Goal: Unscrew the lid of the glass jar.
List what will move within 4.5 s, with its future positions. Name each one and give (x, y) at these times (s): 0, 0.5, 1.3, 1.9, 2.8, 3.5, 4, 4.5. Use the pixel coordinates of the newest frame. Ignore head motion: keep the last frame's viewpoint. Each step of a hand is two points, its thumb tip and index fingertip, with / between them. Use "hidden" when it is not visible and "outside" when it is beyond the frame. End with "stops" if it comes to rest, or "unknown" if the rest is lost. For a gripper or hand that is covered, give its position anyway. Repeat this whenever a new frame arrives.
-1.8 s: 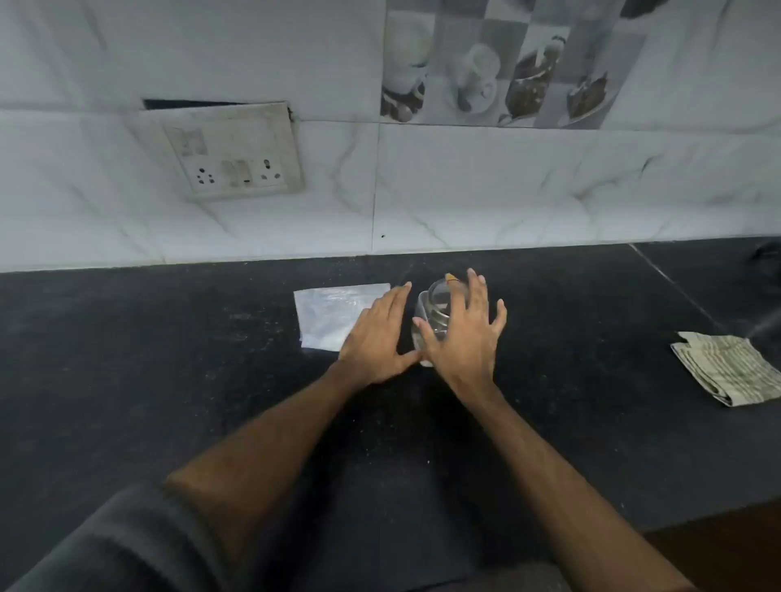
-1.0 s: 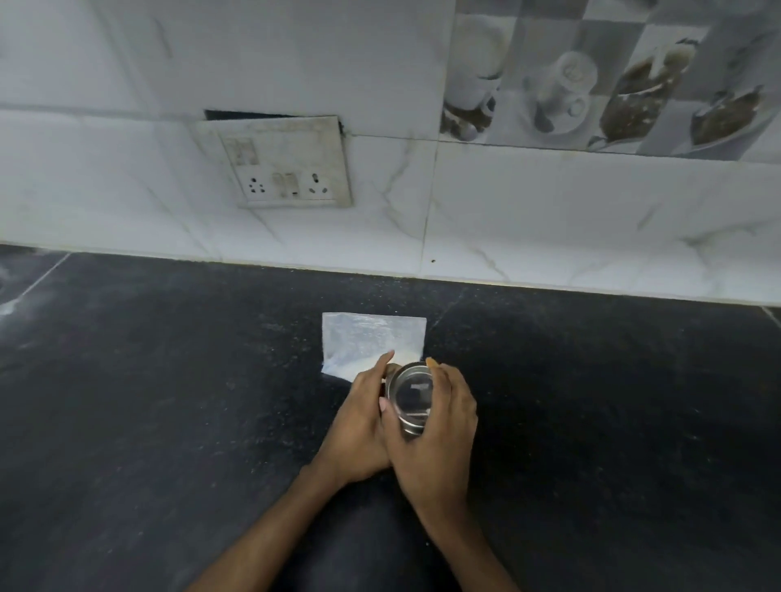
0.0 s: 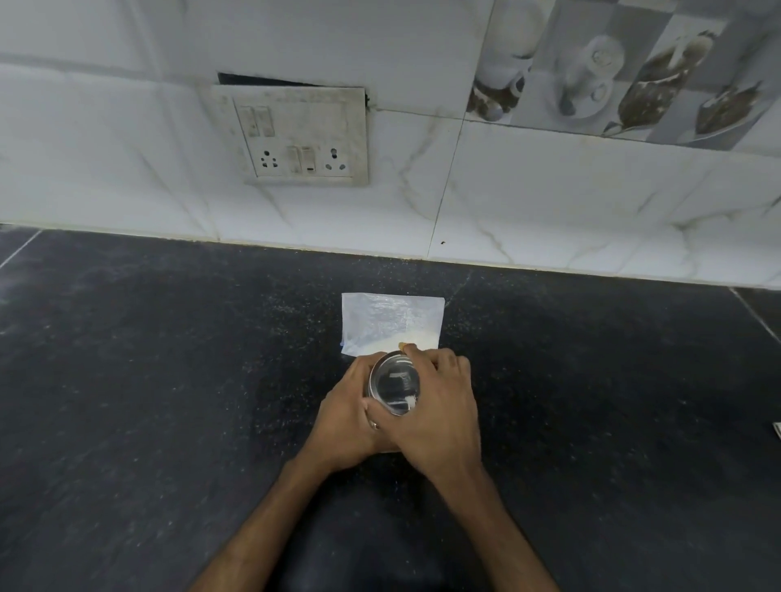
left hand: (418, 430)/(396, 356) (423, 438)/(396, 359) (413, 446)/(394, 361) stops
right hand: (364, 398)/(405, 335) (376, 414)/(393, 353) (363, 420)/(404, 341) (370, 417)/(410, 349) (392, 429)/(373, 358) (385, 423)/(373, 348) (372, 410)/(387, 329) (390, 426)/(377, 336)

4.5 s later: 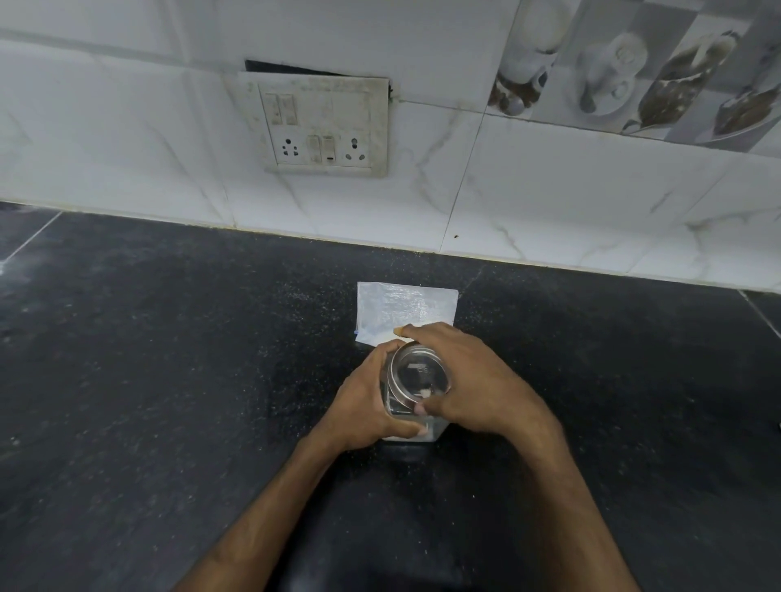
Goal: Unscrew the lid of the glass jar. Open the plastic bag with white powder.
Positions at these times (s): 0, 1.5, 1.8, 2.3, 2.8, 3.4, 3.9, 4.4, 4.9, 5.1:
clear square glass jar: (414, 402) (413, 401) (413, 400) (413, 401) (412, 401) (411, 402) (415, 401) (416, 407) (428, 404) (430, 407)
round metal-rimmed jar lid: (419, 371) (417, 370) (417, 369) (418, 371) (418, 371) (417, 372) (419, 371) (419, 379) (514, 344) (507, 376)
left hand: (425, 429)/(409, 346) (424, 430)/(409, 347) (426, 429)/(410, 348) (428, 429)/(411, 344) (427, 432)/(411, 347) (428, 430)/(411, 345) (427, 430)/(408, 347) (430, 438)/(413, 354) (439, 440)/(421, 357) (434, 457)/(424, 352)
right hand: (410, 408)/(398, 321) (400, 410)/(403, 321) (390, 401)/(408, 310) (421, 410)/(394, 325) (407, 407)/(404, 310) (417, 416)/(391, 326) (399, 405)/(415, 310) (416, 409)/(379, 353) (489, 354)/(520, 344) (483, 389)/(509, 392)

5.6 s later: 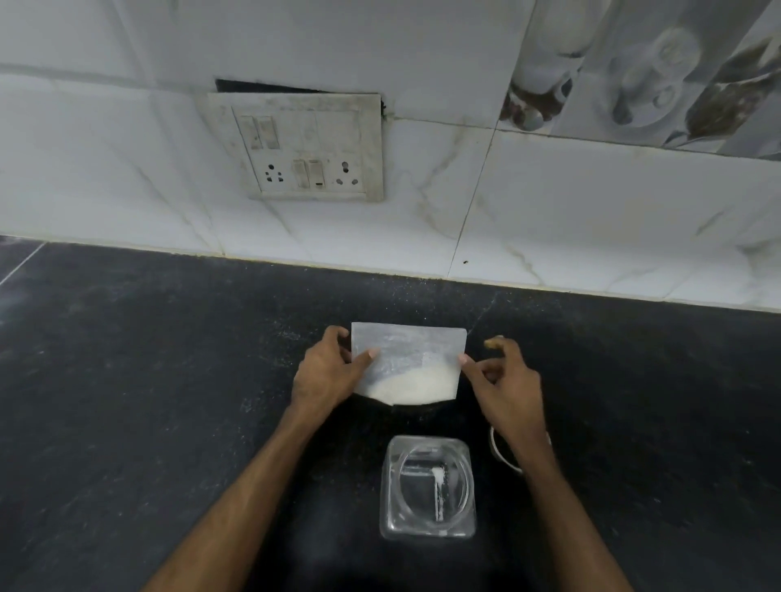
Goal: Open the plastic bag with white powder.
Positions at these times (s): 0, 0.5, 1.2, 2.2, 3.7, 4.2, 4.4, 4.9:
zip plastic bag of white powder: (409, 363) (407, 359) (415, 346) (369, 367) (422, 363) (444, 369) (453, 366) (431, 329)
left hand: (374, 350)/(350, 341) (364, 317)/(362, 318) (379, 295)/(383, 292) (351, 236)/(350, 214) (405, 291)/(399, 259) (453, 290)/(433, 258) (483, 298)/(455, 249) (490, 266)/(449, 268)
right hand: (459, 356)/(483, 346) (454, 322)/(468, 314) (492, 320)/(515, 302) (468, 298)/(483, 291) (454, 253)/(489, 216) (482, 256)/(523, 226) (489, 259)/(531, 228) (474, 365)/(471, 359)

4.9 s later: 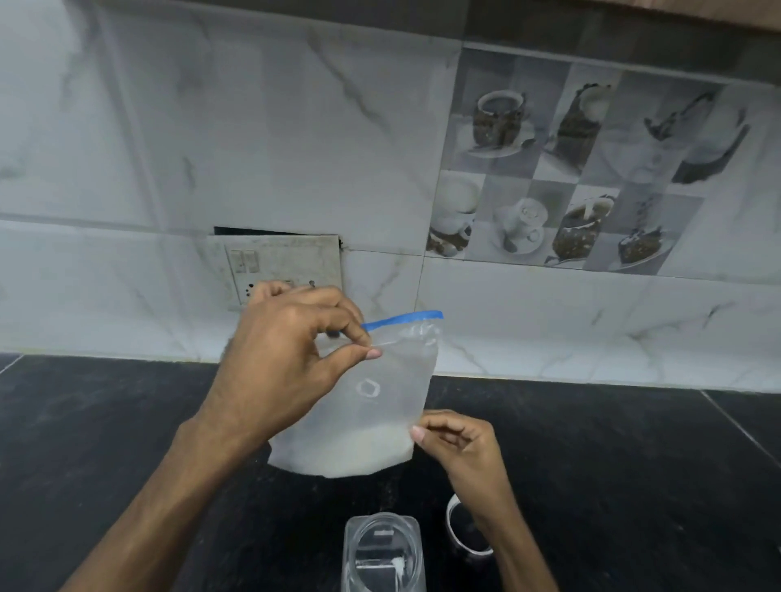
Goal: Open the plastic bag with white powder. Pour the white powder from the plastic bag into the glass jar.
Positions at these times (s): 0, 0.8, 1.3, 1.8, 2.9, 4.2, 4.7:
zip plastic bag of white powder: (362, 397) (348, 395) (352, 402) (384, 412) (472, 502) (449, 488) (462, 501)
left hand: (391, 351)/(371, 354) (318, 380)/(309, 375) (303, 397)/(293, 390) (331, 407)/(322, 403) (386, 525)/(383, 512) (384, 564)/(370, 508) (392, 574)/(381, 519)
right hand: (413, 437)/(409, 431) (429, 377)/(423, 384) (443, 403)/(454, 371) (483, 396)/(488, 391) (559, 483)/(554, 460) (534, 475)/(531, 466) (553, 493)/(550, 456)

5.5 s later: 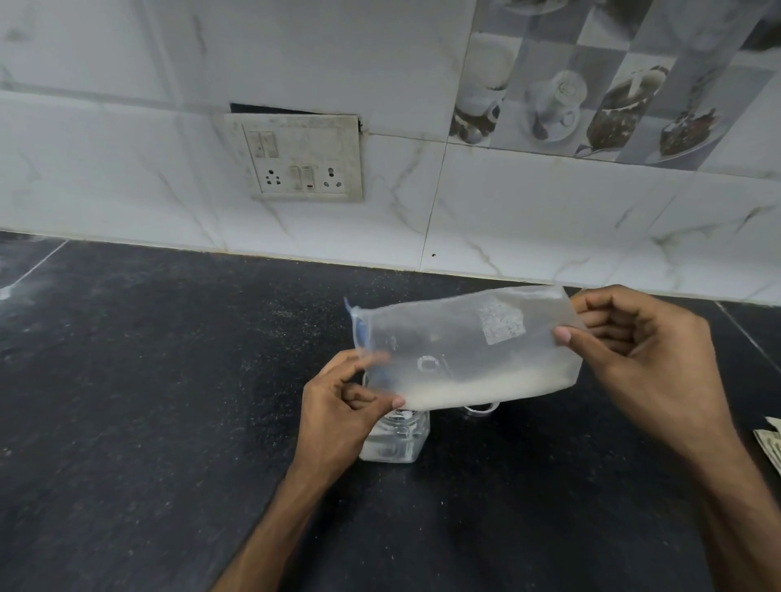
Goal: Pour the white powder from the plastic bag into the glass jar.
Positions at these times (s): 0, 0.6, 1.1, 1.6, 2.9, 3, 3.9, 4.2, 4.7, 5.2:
right hand: (550, 333)/(559, 306) (542, 331)/(554, 296) (545, 330)/(555, 303) (551, 323)/(568, 288) (540, 318)/(555, 290) (541, 316)/(557, 287) (544, 315)/(562, 291) (542, 316)/(559, 292) stops

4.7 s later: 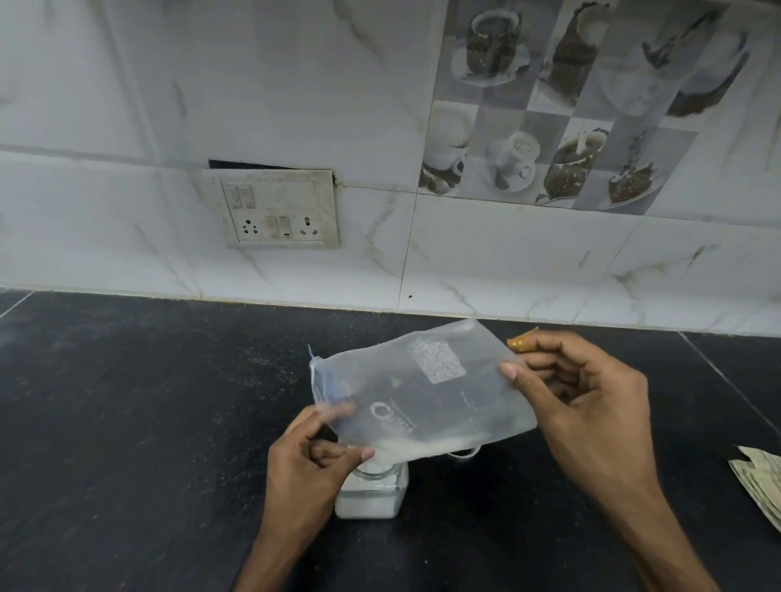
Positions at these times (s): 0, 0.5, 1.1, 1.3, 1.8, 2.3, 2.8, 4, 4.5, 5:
zip plastic bag of white powder: (423, 393) (423, 394) (423, 390) (425, 398) (433, 407) (429, 409) (432, 406) (426, 403) (428, 400) (420, 406)
left hand: (376, 452)/(365, 409) (375, 452)/(361, 411) (374, 450)/(361, 408) (370, 447)/(360, 411) (371, 442)/(370, 437) (371, 444)/(372, 429) (375, 444)/(376, 429) (367, 446)/(369, 434) (371, 442)/(374, 430) (366, 446)/(363, 432)
right hand: (503, 366)/(518, 345) (505, 366)/(519, 346) (510, 366)/(518, 349) (516, 397)/(520, 379) (517, 407)/(532, 369) (505, 407)/(538, 377) (502, 410)/(533, 381) (499, 434)/(503, 403) (497, 425)/(509, 391) (497, 414)/(524, 384)

